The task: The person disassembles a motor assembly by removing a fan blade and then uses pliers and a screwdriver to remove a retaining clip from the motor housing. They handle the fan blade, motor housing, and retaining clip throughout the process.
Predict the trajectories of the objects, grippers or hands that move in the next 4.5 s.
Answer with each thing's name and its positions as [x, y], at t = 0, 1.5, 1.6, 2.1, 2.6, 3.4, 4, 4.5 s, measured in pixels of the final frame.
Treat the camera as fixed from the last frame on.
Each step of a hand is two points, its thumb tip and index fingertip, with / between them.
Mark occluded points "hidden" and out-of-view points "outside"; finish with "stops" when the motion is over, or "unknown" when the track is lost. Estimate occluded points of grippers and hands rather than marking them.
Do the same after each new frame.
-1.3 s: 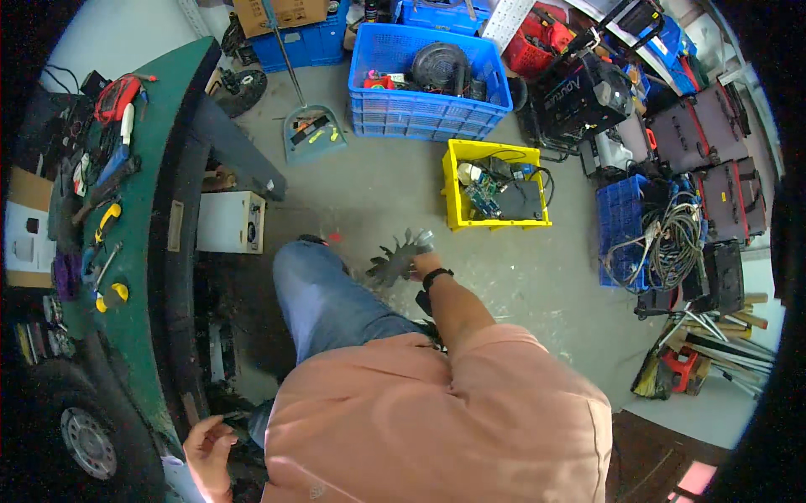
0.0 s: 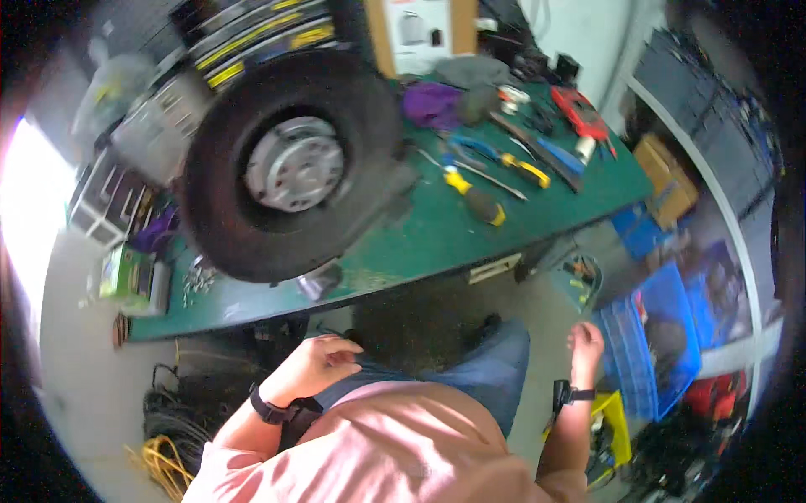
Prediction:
round metal washer: hidden [320, 289] [314, 306] [256, 315] [180, 274] hidden hidden hidden
left hand: [356, 370]/[359, 352] [308, 320]/[319, 309] [297, 316]/[310, 311] [248, 324]/[256, 323] [175, 278]/[179, 282] [167, 254]/[165, 258] [192, 205]/[184, 171] [178, 186]/[171, 146]
right hand: [576, 328]/[578, 323] [325, 300]/[307, 273] [322, 316]/[300, 291] [346, 320]/[329, 298] [440, 314]/[437, 299] [413, 323]/[412, 307] [284, 208]/[312, 127] [348, 205]/[365, 149]

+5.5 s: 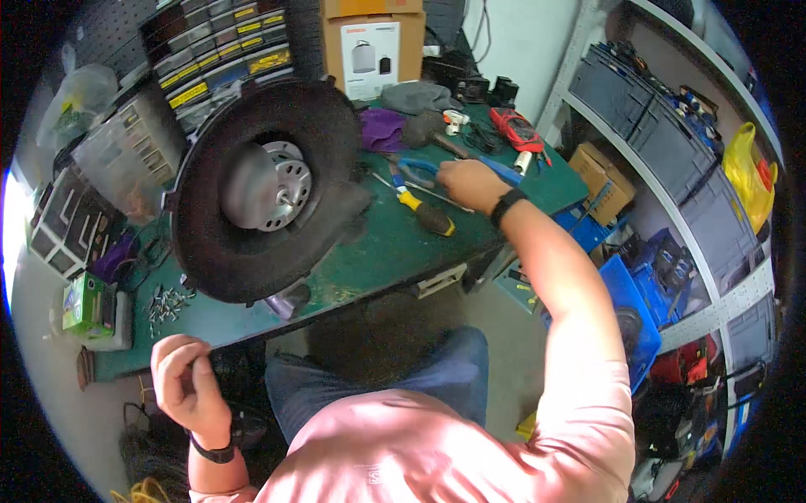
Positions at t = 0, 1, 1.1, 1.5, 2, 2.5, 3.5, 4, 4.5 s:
black hex key: hidden [303, 180] [304, 179] [300, 170] [296, 165] [297, 167] [298, 169] [292, 172] [288, 168]
left hand: [201, 356]/[198, 348] [311, 180]/[331, 182] [310, 178]/[331, 180] [307, 170]/[326, 176] [303, 168]/[322, 172] [299, 168]/[319, 170] [209, 167]/[214, 126] [205, 169]/[212, 127] [202, 165]/[193, 116]
right hand: [452, 183]/[451, 182] [342, 195]/[347, 219] [340, 192]/[347, 219] [335, 177]/[342, 211] [330, 173]/[334, 209] [320, 178]/[335, 204] [314, 183]/[335, 200] [308, 184]/[332, 197] [309, 171]/[336, 190]

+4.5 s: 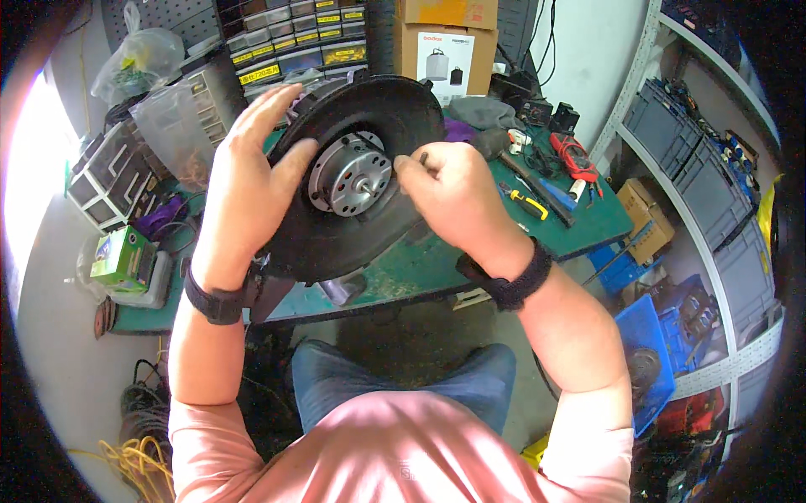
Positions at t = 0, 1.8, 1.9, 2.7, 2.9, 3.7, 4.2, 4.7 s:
black hex key: [382, 160] [397, 143] [397, 142] [399, 130] [390, 118] [349, 111] [381, 115] [391, 123]
left hand: [299, 140]/[296, 92] [295, 161]/[289, 129] stops
right hand: [403, 166]/[423, 188] [418, 125]/[404, 134] [419, 124]/[405, 133] [414, 108]/[401, 118] [397, 95]/[387, 112] [348, 117]/[352, 117] [373, 113]/[382, 123] [402, 98]/[393, 112]

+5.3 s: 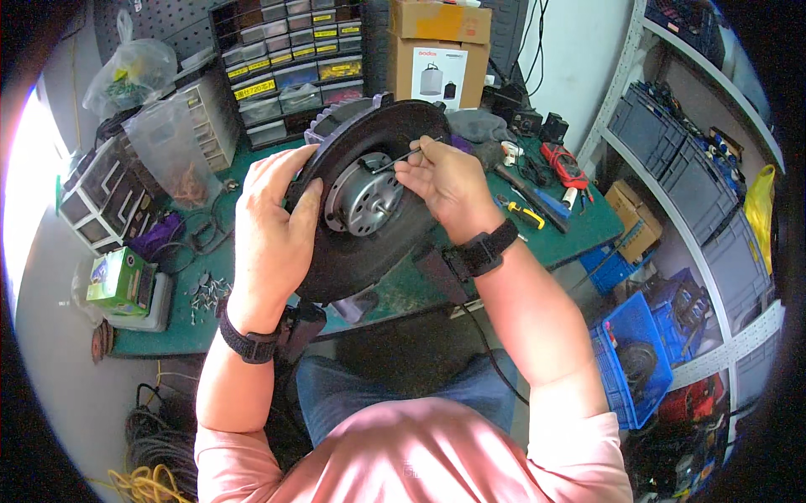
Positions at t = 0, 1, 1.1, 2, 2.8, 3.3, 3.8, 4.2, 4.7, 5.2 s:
black hex key: [403, 157] [409, 229] [405, 240] [420, 203] [393, 181] [392, 184] [383, 185] [389, 192] [392, 188] [395, 187]
left hand: [312, 185]/[309, 151] [402, 293]/[396, 281] [412, 292]/[403, 293] [410, 197]/[426, 200] [398, 185]/[412, 190] [389, 184]/[404, 186] [387, 195]/[402, 194] [390, 198]/[403, 204] [392, 193]/[406, 198] [395, 190]/[406, 198]
right hand: [423, 137]/[413, 145] [406, 245]/[406, 258] [414, 252]/[417, 260] [439, 215]/[437, 237] [421, 201]/[415, 226] [416, 215]/[415, 237] [409, 221]/[411, 230] [463, 229]/[467, 233] [480, 202]/[489, 195] [472, 201]/[478, 187]

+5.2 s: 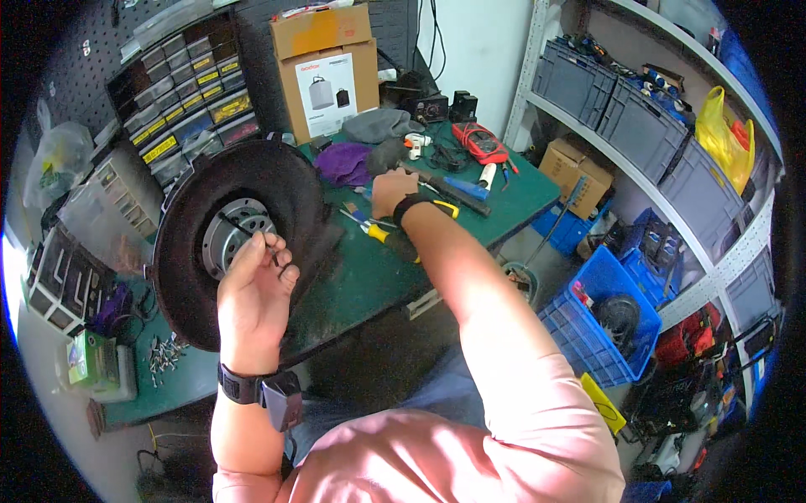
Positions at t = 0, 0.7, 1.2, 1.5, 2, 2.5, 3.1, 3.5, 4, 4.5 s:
blue-handled needle-nose pliers: [366, 192] [406, 234] [327, 356] [328, 343] [306, 327] [303, 313] [304, 307] [305, 304] [308, 300] [314, 296]
left hand: [251, 235]/[265, 240] [254, 238]/[269, 240] [246, 238]/[261, 239] [251, 233]/[266, 234] [249, 235]/[264, 239] [255, 237]/[272, 240] [256, 234]/[274, 237] [258, 234]/[274, 236] [264, 236]/[282, 235] [167, 240]/[159, 228]
right hand: [378, 206]/[384, 189] [434, 240]/[398, 242] [356, 393]/[322, 387] [372, 383]/[321, 368] [360, 371]/[301, 363] [365, 350]/[300, 350] [370, 338]/[302, 344] [372, 328]/[306, 340] [363, 309]/[319, 335] [357, 309]/[323, 336]

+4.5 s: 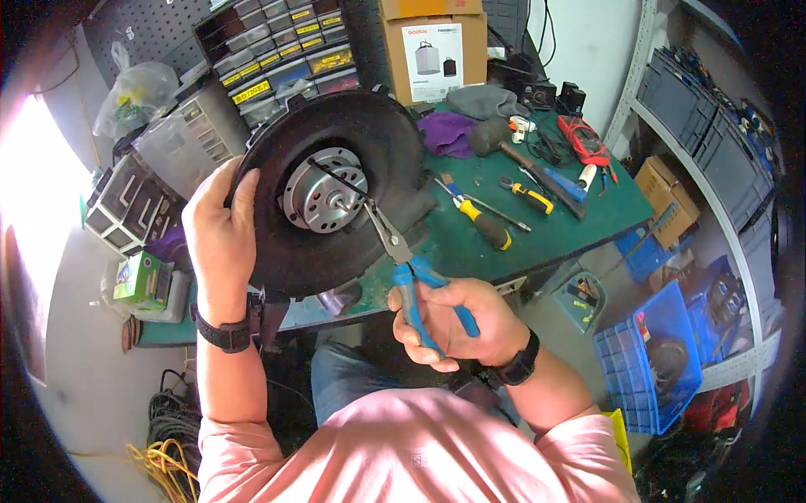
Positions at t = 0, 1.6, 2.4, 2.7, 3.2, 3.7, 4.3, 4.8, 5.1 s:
black hex key: [341, 180] [335, 186] [335, 183] [319, 175] [321, 176] [335, 187] stops
left hand: [252, 174]/[244, 162] [256, 173]/[244, 156] [251, 175]/[243, 151] [346, 208]/[364, 184] [347, 205]/[366, 188] [304, 204]/[305, 176] [263, 152]/[255, 141] stops
right hand: [440, 285]/[396, 304] [434, 290]/[414, 297] [438, 278]/[411, 302] [441, 282]/[408, 305] [438, 281]/[393, 304] [436, 274]/[399, 304] [425, 273]/[398, 304] [419, 275]/[398, 305] [414, 278]/[399, 305]

